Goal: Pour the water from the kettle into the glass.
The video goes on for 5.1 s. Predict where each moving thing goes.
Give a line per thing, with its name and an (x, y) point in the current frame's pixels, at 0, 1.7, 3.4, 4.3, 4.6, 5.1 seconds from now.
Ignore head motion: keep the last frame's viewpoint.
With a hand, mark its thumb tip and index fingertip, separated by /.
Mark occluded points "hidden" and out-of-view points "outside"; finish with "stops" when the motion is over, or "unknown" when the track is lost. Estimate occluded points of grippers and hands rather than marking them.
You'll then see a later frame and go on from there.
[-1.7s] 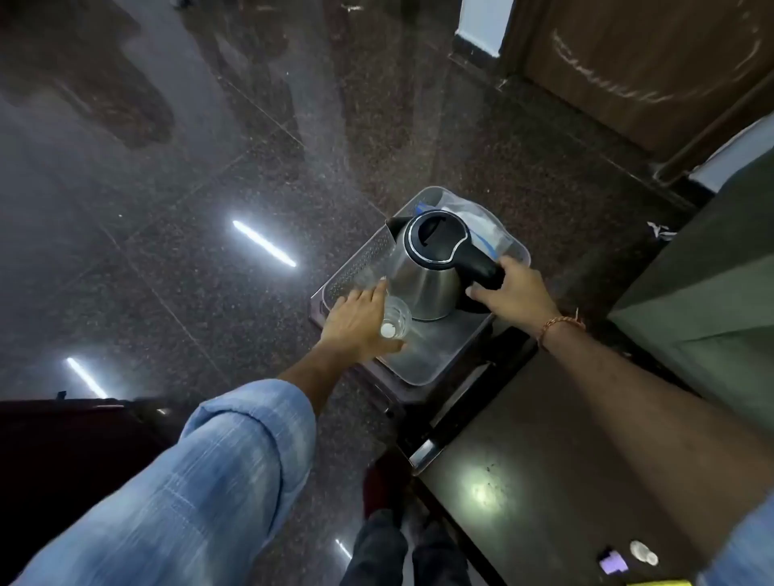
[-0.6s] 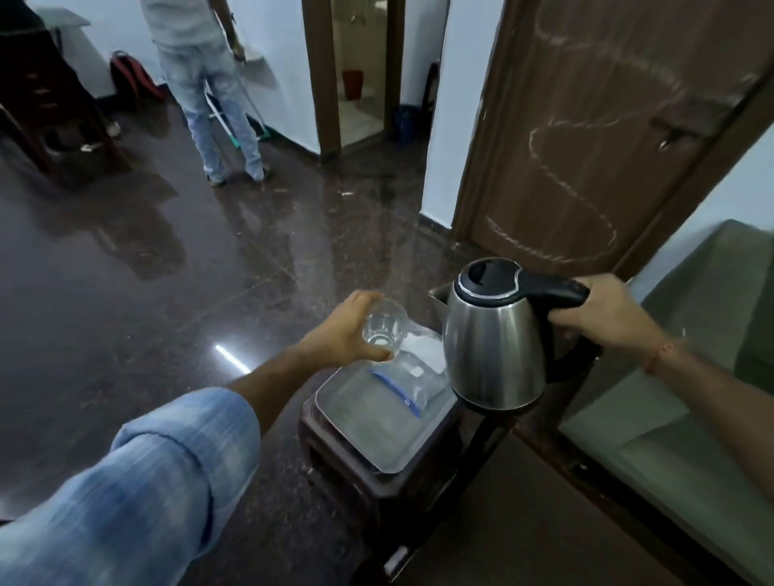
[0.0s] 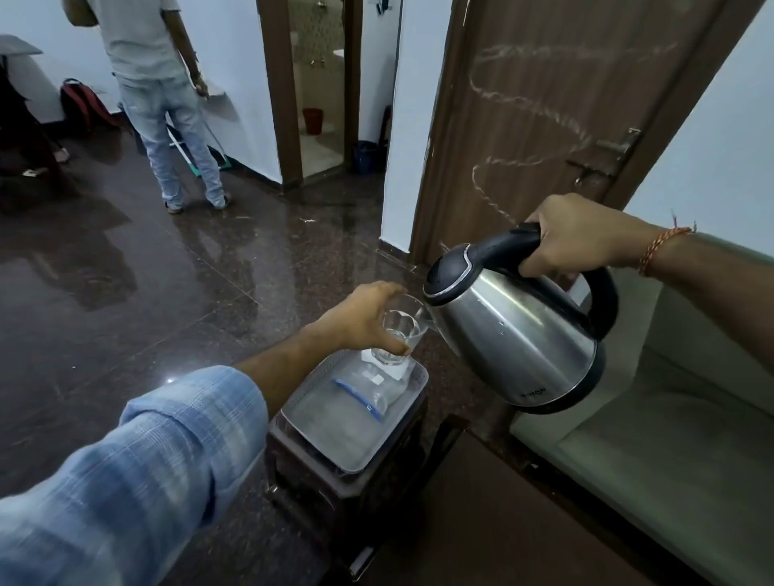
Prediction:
steel electric kettle: (514, 329) hidden (517, 313) (414, 347) (361, 374) (334, 403)
clear drinking glass: (400, 329) (418, 344) (394, 330) (329, 339) (290, 370) (288, 387)
left hand: (408, 350)/(403, 290) (425, 363)/(424, 308) (407, 356)/(397, 296) (343, 360)/(323, 308) (301, 395)/(281, 344) (300, 411)/(283, 365)

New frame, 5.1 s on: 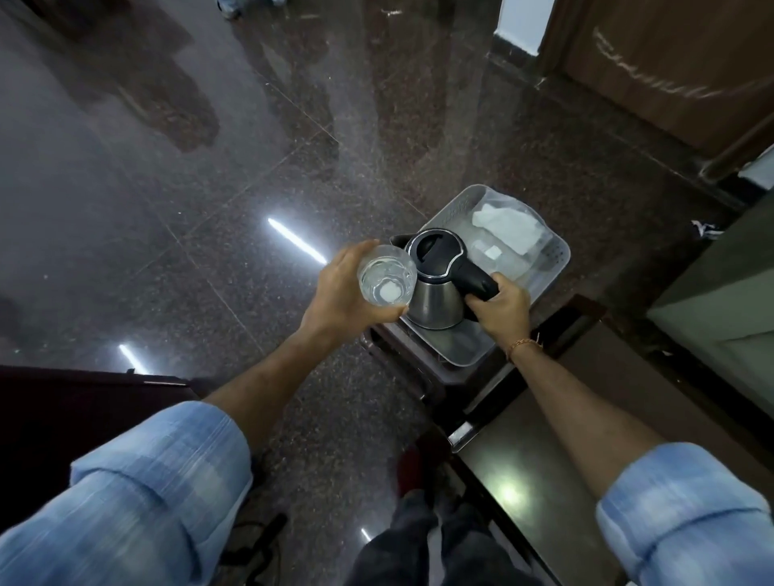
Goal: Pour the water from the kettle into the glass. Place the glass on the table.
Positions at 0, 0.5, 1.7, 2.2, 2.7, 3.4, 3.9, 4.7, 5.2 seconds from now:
clear drinking glass: (387, 278) (426, 268) outside outside outside outside stops
left hand: (404, 312)/(378, 246) (439, 307)/(422, 231) outside outside outside outside outside outside outside
right hand: (468, 298)/(483, 300) (484, 309)/(504, 273) outside outside outside outside outside outside outside

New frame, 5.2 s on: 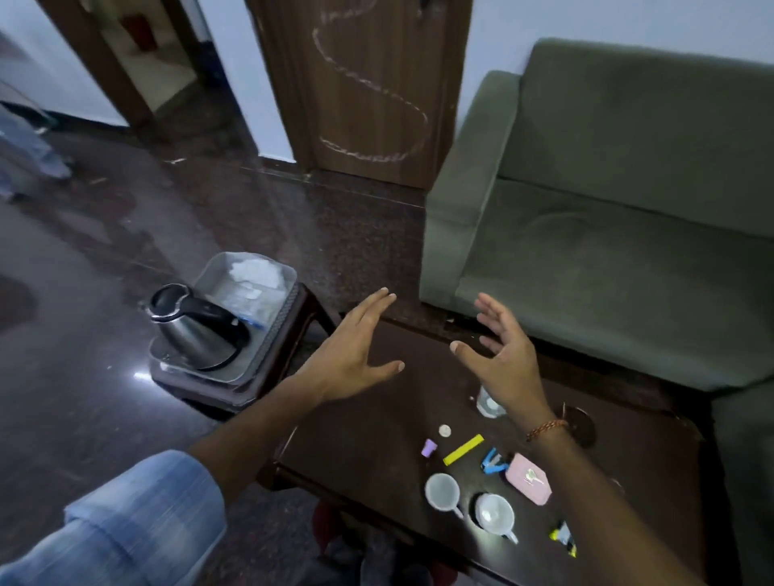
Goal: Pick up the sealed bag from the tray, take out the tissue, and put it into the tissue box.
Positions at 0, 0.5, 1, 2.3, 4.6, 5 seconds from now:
clear zip bag with blue seal: (252, 290) (252, 290) (252, 290) (237, 286) (600, 395) (539, 400)
white tissue: (256, 272) (256, 272) (256, 272) (256, 272) (256, 272) (300, 290)
left hand: (403, 363)/(392, 291) (234, 334)/(213, 278) (224, 329)/(199, 282) (217, 297)/(201, 274) (649, 463)/(666, 426) (470, 322)/(461, 314)
right hand: (451, 346)/(477, 297) (267, 296)/(273, 260) (248, 292)/(244, 280) (237, 295)/(240, 293) unknown

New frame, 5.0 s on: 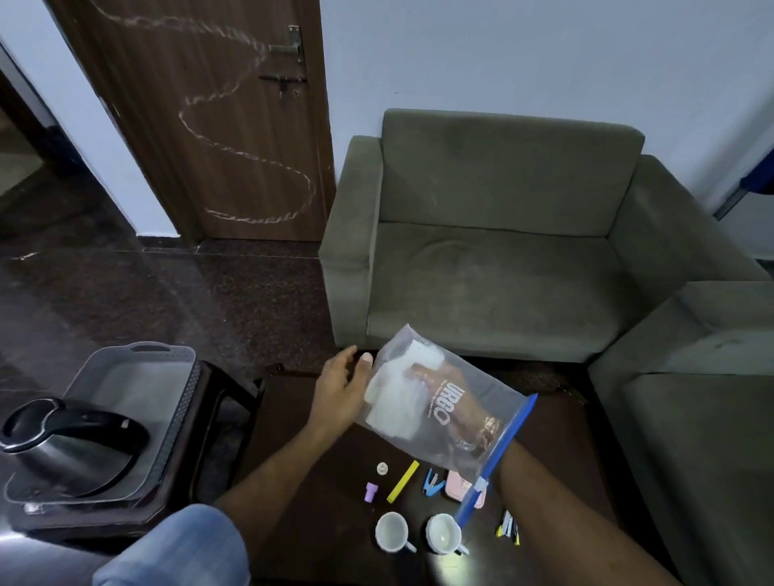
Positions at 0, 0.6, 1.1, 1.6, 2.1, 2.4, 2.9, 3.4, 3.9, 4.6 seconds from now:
clear zip bag with blue seal: (443, 408) (411, 408) (398, 391) (360, 434) (377, 438) (397, 433) (401, 438) (403, 439) (399, 438) (397, 433)
white tissue: (222, 375) (421, 400) (524, 421) (524, 408) (507, 425) (499, 429) stops
left hand: (366, 356)/(360, 351) (350, 368)/(361, 380) (334, 364)/(343, 376) (297, 427)/(306, 428) (325, 436)/(334, 433) (352, 433)/(363, 436) (362, 430)/(369, 435) (368, 433)/(378, 436) (368, 427)/(381, 426) (361, 437)/(379, 441)

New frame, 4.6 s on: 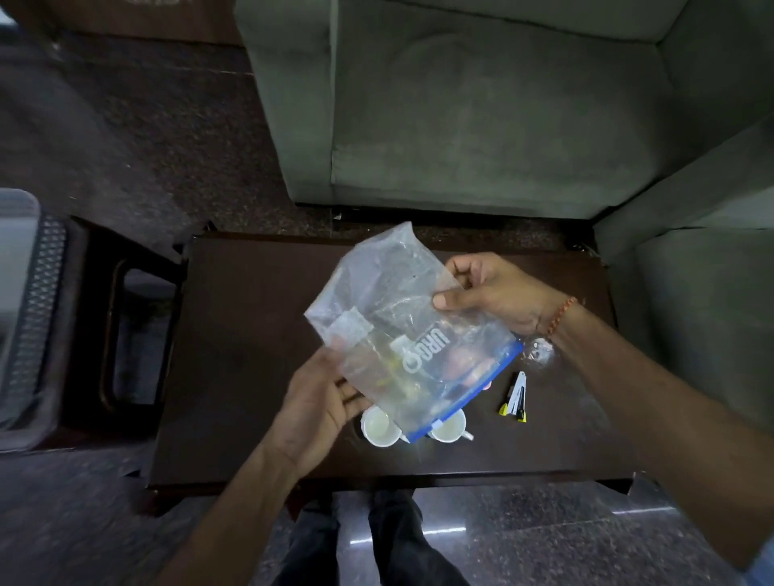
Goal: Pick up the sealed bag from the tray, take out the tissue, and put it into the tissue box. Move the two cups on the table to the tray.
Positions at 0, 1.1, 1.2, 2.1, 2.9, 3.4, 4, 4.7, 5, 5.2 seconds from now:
clear zip bag with blue seal: (411, 332) (641, 351) (648, 350) (574, 355) stops
left hand: (343, 335)/(369, 334) (562, 333)/(584, 300) (576, 318)/(607, 300) (541, 328)/(582, 320) (547, 330)/(588, 320) (546, 318)/(583, 278) (375, 271)/(384, 169) (403, 420)/(412, 320) (404, 449)/(412, 362) (395, 457)/(405, 391)
right hand: (433, 307)/(444, 295) (688, 387)/(687, 361) (671, 398)/(692, 368) (561, 380)/(585, 376) (556, 373)/(597, 366) (570, 337)/(637, 313) (517, 265)/(634, 194) (470, 374)/(519, 305) (454, 406)/(477, 343) (437, 427)/(458, 371)

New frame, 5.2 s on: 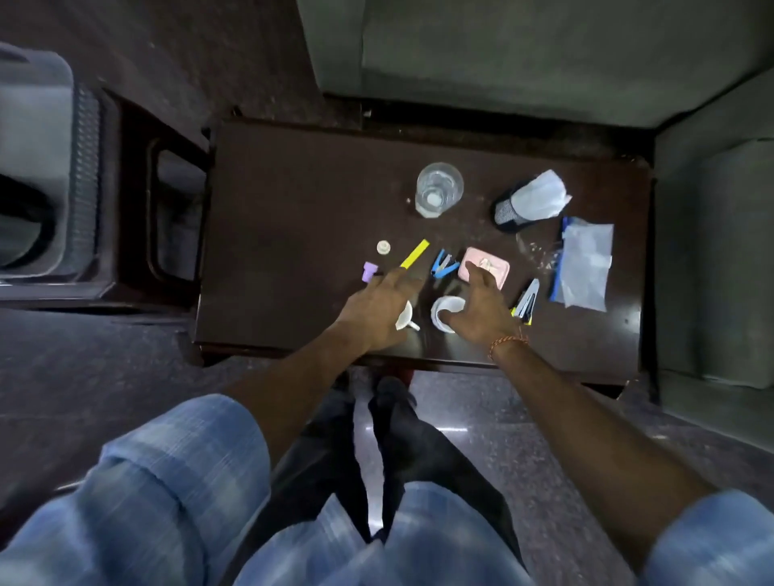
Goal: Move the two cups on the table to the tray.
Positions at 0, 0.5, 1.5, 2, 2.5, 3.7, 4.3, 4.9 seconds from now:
white cup: (400, 314) (406, 309) (365, 74) outside outside outside outside outside
white cup: (447, 314) (445, 309) (511, 52) outside outside outside outside outside
left hand: (401, 333)/(416, 278) (390, 327)/(409, 292) (370, 102)/(364, 62) outside outside outside outside outside
right hand: (443, 313)/(470, 265) (435, 331)/(449, 293) (480, 96)/(510, 52) outside outside (5, 112)/(11, 67) outside outside

